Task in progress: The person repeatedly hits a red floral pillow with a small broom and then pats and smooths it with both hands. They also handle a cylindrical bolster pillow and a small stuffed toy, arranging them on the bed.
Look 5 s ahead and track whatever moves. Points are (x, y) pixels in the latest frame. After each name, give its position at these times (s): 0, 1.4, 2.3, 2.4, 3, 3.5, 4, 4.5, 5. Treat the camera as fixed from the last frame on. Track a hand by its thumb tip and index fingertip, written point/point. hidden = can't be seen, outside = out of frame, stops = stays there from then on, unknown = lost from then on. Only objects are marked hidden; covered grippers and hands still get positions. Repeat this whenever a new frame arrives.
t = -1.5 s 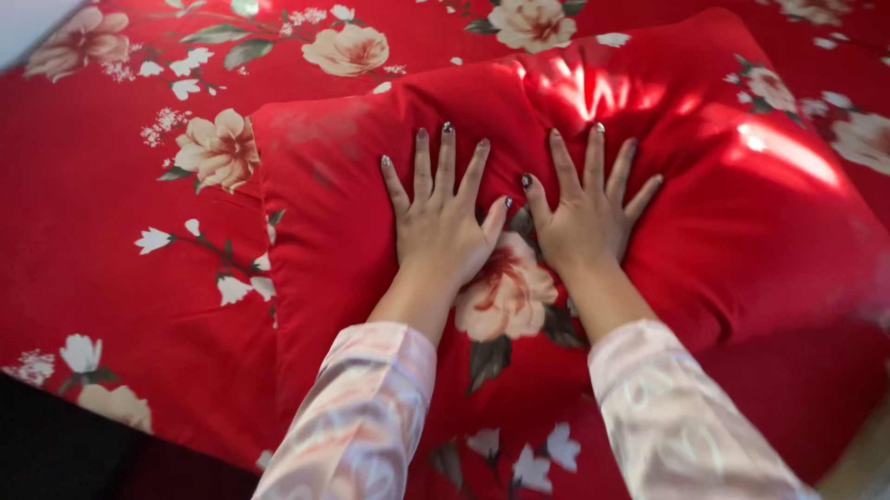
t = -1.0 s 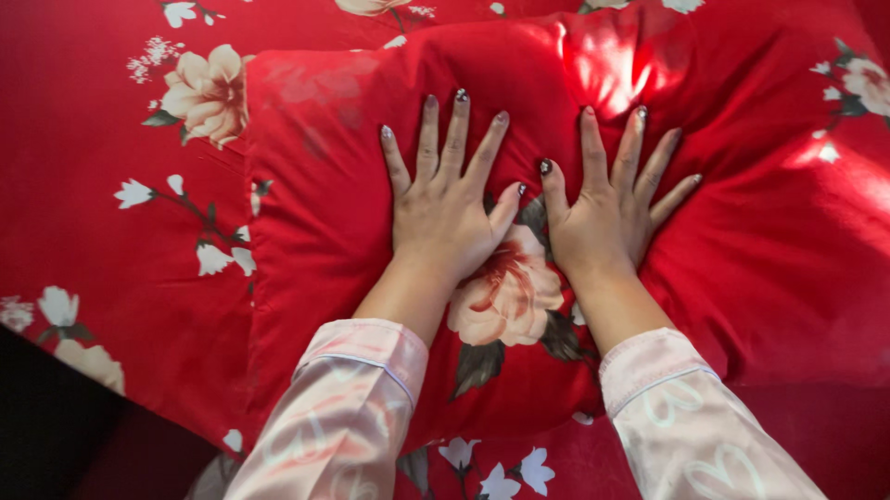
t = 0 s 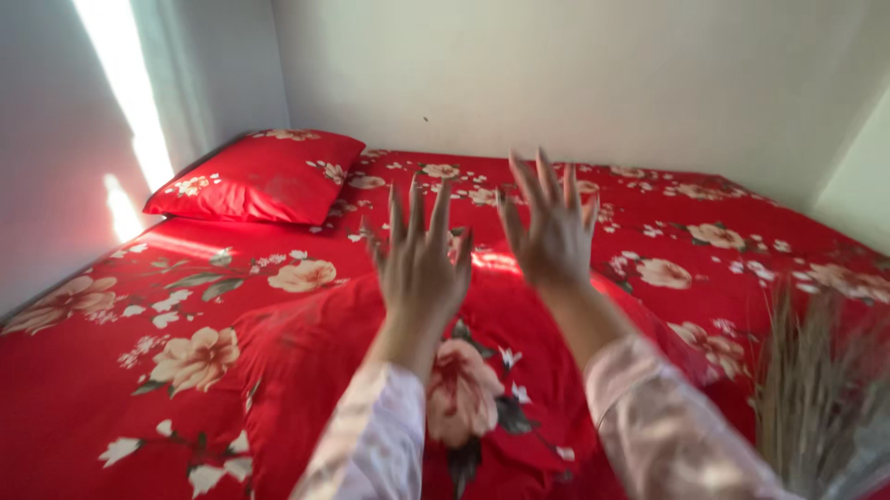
red floral pillow: (473, 375) (479, 386) (478, 398) (474, 392) (475, 393) (480, 403) (468, 413) (465, 391) (476, 391)
left hand: (473, 236)/(439, 182) (455, 370)/(429, 330) (454, 365)/(439, 328) (452, 366)/(437, 329) (458, 365)/(439, 323) (445, 366)/(424, 328) (377, 401)/(350, 356) (375, 402)/(344, 355) (375, 393)/(347, 349)
right hand: (505, 211)/(520, 166) (459, 366)/(465, 321) (466, 228)/(467, 193) (491, 223)/(496, 182) (544, 218)/(548, 190) (494, 246)/(500, 213) (424, 293)/(429, 248) (397, 376)/(400, 334) (455, 361)/(453, 319)

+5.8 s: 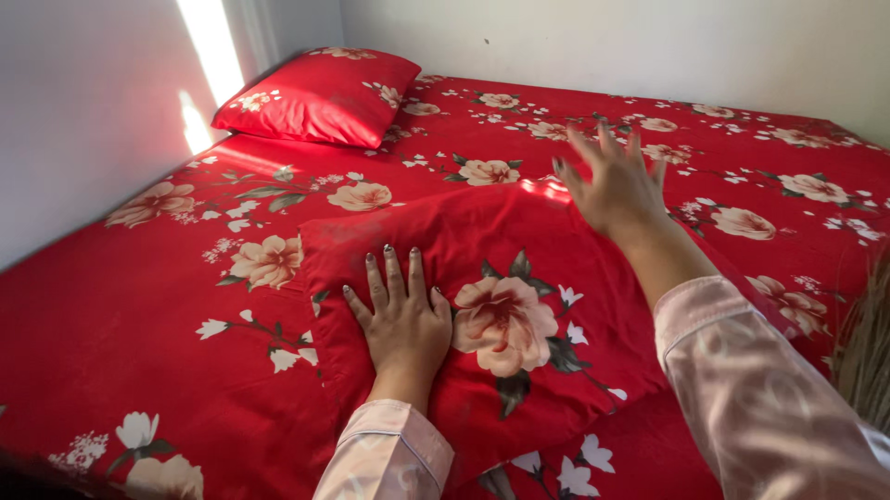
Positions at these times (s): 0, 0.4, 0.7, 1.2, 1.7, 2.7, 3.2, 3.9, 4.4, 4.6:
red floral pillow: (521, 306) (522, 288) (524, 295) (515, 290) (528, 304) (587, 202) (546, 316) (547, 320) (552, 324) (558, 316)
left hand: (436, 294)/(411, 250) (436, 293)/(412, 251) (435, 292)/(411, 249) (461, 295)/(428, 253) (571, 412)/(568, 342) outside (535, 268)/(503, 224) (530, 272)/(508, 233) (462, 269)/(433, 233) (445, 265)/(424, 227)
right hand: (566, 174)/(579, 137) (447, 268)/(449, 233) (494, 178)/(500, 134) (498, 279)/(499, 246) (587, 318)/(587, 299) (661, 53)/outside (571, 263)/(587, 235) (557, 276)/(569, 238) (557, 297)/(565, 290) (553, 282)/(557, 280)

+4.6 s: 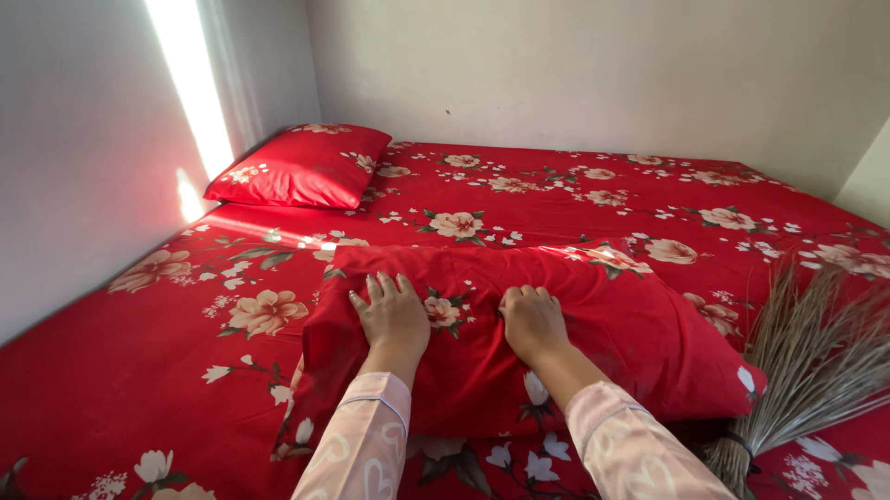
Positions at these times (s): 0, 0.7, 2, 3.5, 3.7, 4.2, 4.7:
red floral pillow: (508, 337) (503, 340) (495, 357) (504, 358) (497, 354) (507, 350) (515, 349)
left hand: (412, 302)/(393, 273) (455, 313)/(435, 278) (455, 325)/(434, 288) (462, 329)/(440, 292) stops
right hand: (501, 310)/(505, 308) (530, 312)/(538, 281) (488, 268)/(498, 242) (530, 314)/(535, 285) (529, 255)/(537, 227) (492, 306)/(498, 283) (492, 335)/(496, 301)

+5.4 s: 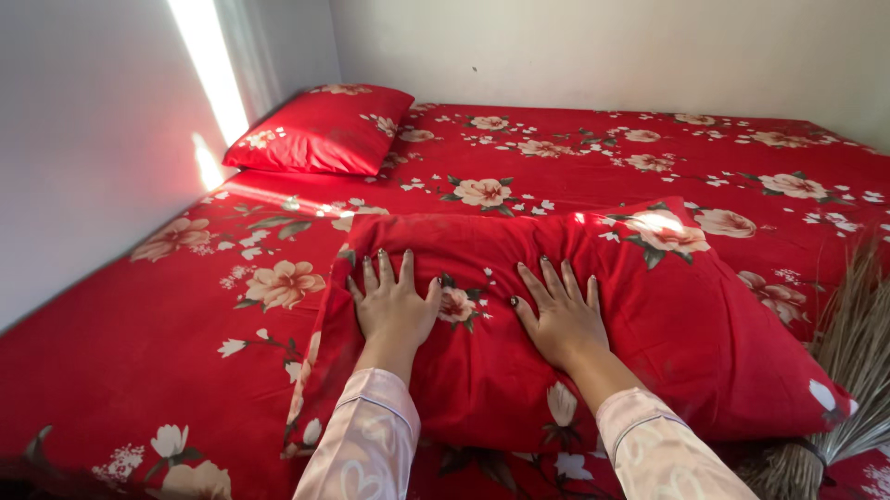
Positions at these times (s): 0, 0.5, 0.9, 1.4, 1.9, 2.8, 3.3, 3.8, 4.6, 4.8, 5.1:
left hand: (434, 287)/(404, 255) (428, 286)/(396, 253) (427, 286)/(396, 252) (477, 266)/(454, 218) (469, 298)/(448, 258) stops
right hand: (513, 303)/(520, 262) (512, 303)/(520, 261) (510, 300)/(517, 261) (532, 246)/(548, 196) (572, 207)/(582, 170) (510, 300)/(516, 261) (507, 280)/(515, 251) (516, 283)/(526, 257) (571, 214)/(582, 177) (557, 289)/(568, 254) (559, 222)/(564, 207)

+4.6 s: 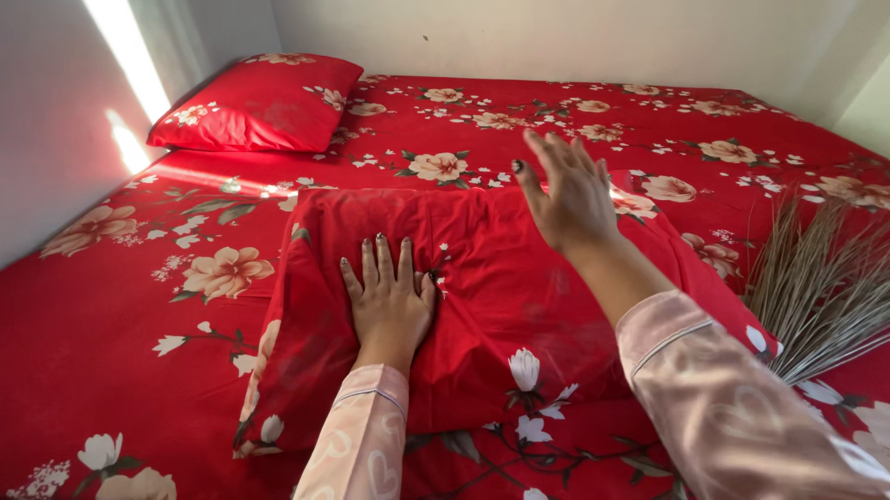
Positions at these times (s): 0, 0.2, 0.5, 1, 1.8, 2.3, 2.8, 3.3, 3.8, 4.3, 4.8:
red floral pillow: (494, 303) (492, 300) (493, 300) (491, 299) (495, 299) (494, 300) (496, 295) (493, 303) (495, 295) (498, 298) (507, 172)
left hand: (425, 279)/(401, 240) (427, 278)/(403, 238) (426, 276)/(402, 236) (426, 274)/(401, 236) (425, 276)/(400, 238) (425, 277)/(400, 239) (426, 274)/(401, 236) (425, 275)/(400, 237) (430, 279)/(405, 239) (468, 417)/(491, 318) (431, 78)/(441, 61)
right hand: (518, 181)/(527, 143) (509, 258)/(518, 222) (508, 190)/(512, 175) (459, 230)/(463, 217) (484, 196)/(497, 145) (458, 192)/(473, 141) (461, 208)/(467, 173) (490, 231)/(502, 207) (467, 288)/(474, 245) (563, 399)/(507, 297) (595, 64)/(579, 57)

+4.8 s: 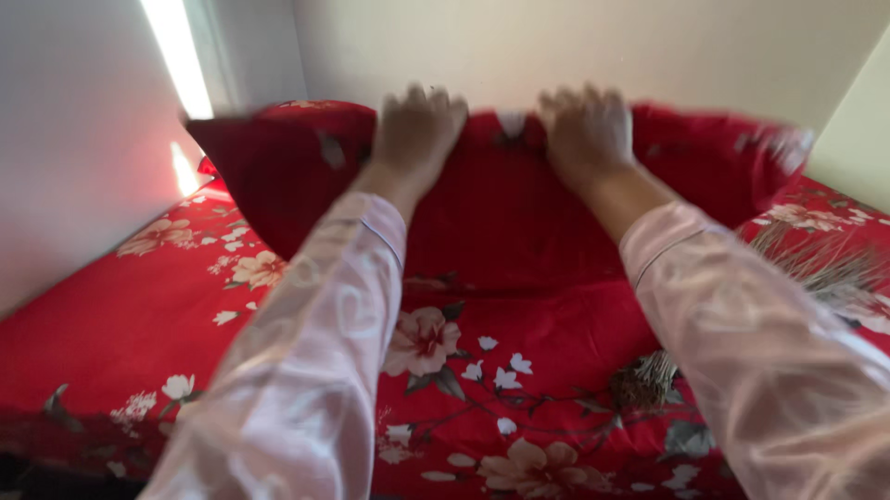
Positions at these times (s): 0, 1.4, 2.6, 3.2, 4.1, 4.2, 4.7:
red floral pillow: (494, 194) (495, 321) (485, 323) (484, 310) (485, 323) stops
left hand: (441, 126)/(448, 116) (469, 276)/(457, 239) (466, 275)/(451, 246) (467, 270)/(460, 257) (391, 246)/(363, 204) (387, 274)/(364, 247) (395, 267)/(383, 233)
right hand: (555, 120)/(545, 116) (505, 273)/(517, 242) (511, 263)/(521, 243) (478, 279)/(481, 255) (468, 281)/(471, 251) stops

